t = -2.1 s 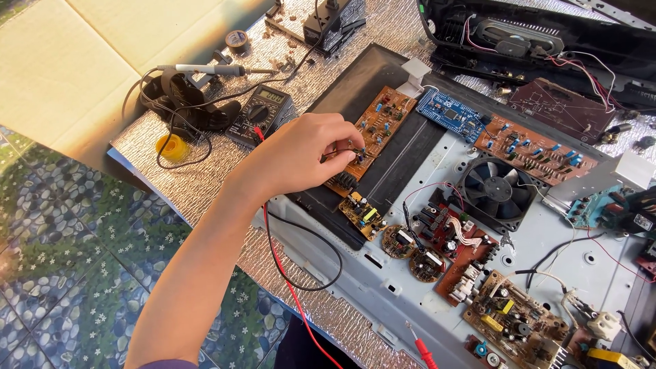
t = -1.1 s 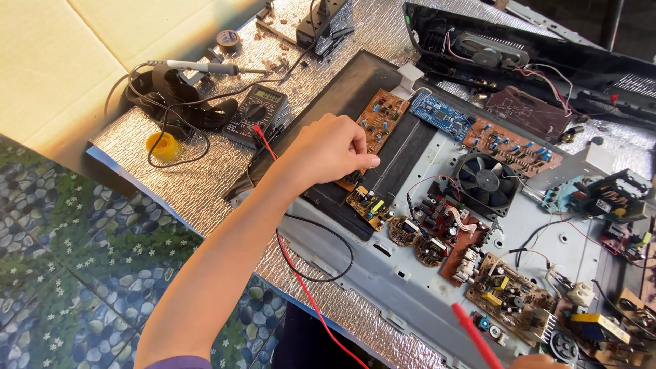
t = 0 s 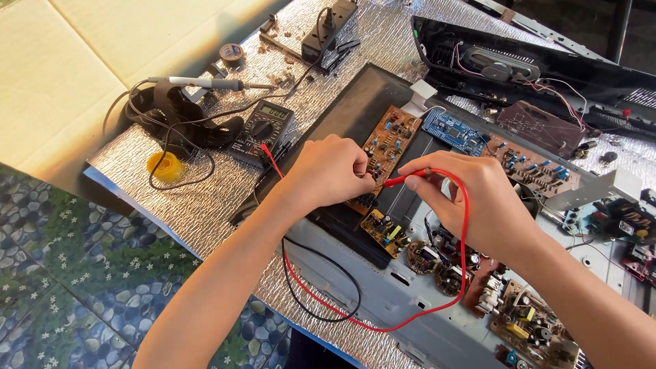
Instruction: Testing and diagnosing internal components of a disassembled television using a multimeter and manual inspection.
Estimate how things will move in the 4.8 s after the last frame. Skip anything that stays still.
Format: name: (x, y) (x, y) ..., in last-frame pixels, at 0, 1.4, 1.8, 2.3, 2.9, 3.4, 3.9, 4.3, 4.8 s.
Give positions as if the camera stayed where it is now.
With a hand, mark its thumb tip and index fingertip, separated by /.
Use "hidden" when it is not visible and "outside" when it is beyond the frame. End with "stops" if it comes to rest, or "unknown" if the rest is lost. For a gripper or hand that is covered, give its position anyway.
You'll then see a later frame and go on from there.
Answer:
red multimeter probe: (407, 178) outside outside outside outside outside outside outside outside
left hand: (368, 178)/(345, 179) outside outside unknown
right hand: (408, 183)/(401, 181) outside outside outside outside outside outside outside outside

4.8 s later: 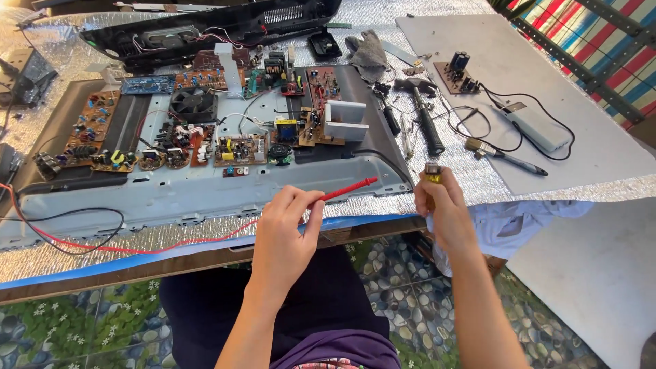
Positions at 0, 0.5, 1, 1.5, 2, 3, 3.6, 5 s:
red multimeter probe: (343, 191) (349, 188) (344, 195) (343, 195) (342, 196) (339, 197) (339, 197) (108, 105)
yellow lighter: (433, 180) (393, 206) (387, 206) (382, 208) (381, 212) (384, 211) (383, 212) hidden
left hand: (321, 202)/(326, 200) (324, 198)/(330, 195) (319, 203)/(326, 199) (318, 204)/(325, 202) (316, 204)/(322, 199) (316, 206)/(322, 201) (313, 205)/(320, 202) (28, 158)/(55, 144)
right hand: (428, 179)/(419, 182) (405, 183)/(384, 216) (395, 189)/(381, 214) (388, 193)/(373, 216) (389, 193)/(372, 218) (392, 193)/(373, 219) (394, 192)/(374, 219) (128, 117)/(123, 123)

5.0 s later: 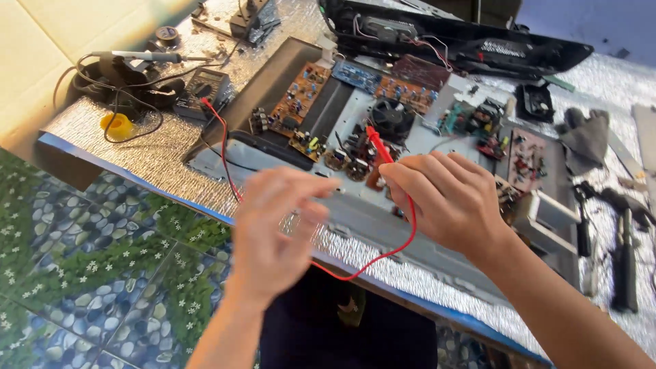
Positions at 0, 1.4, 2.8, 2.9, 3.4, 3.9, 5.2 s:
red multimeter probe: (382, 152) (308, 88) (307, 93) stops
left hand: (326, 203)/(338, 184) (283, 101)/(277, 110) (290, 111)/(279, 112) (291, 112)/(278, 112) (285, 112)/(273, 116) (286, 112)/(276, 117) (288, 110)/(282, 113)
right hand: (394, 172)/(385, 173) (314, 91)/(306, 89) (311, 96)/(303, 95) (311, 97)/(303, 95) (314, 96)/(305, 92) (313, 98)/(303, 92) (314, 91)/(312, 96)

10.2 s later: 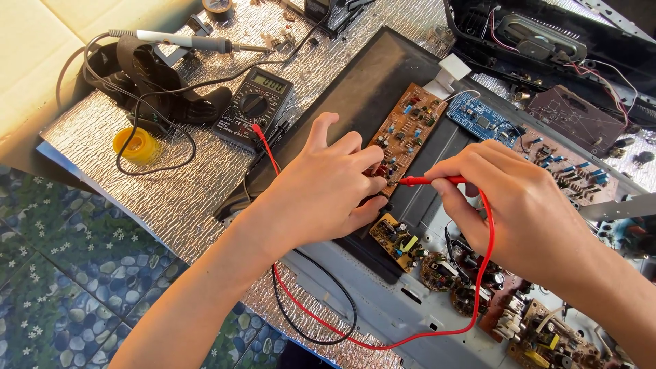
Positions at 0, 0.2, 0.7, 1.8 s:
red multimeter probe: (428, 180) (429, 180) (433, 180) (613, 196)
left hand: (386, 200)/(371, 193) (386, 200)/(370, 193) (387, 197)/(370, 193) (355, 212)/(372, 176)
right hand: (434, 186)/(428, 180) (435, 186)/(429, 179) (441, 185)/(434, 181) outside

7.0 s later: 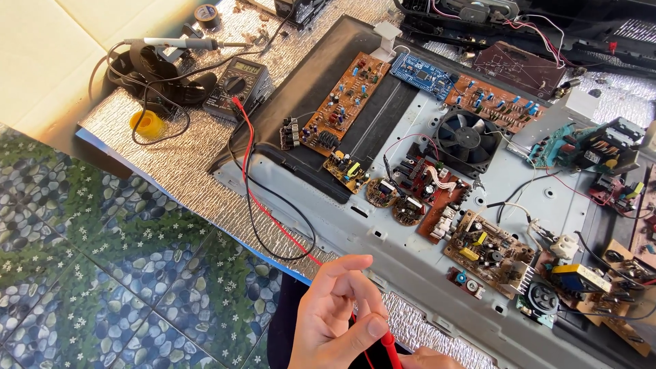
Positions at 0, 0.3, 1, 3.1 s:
red multimeter probe: (391, 348) (424, 332) (435, 292) (344, 245)
left hand: (385, 318)/(371, 261) (373, 343)/(391, 283) (429, 305)/(422, 314) (342, 260)/(361, 265)

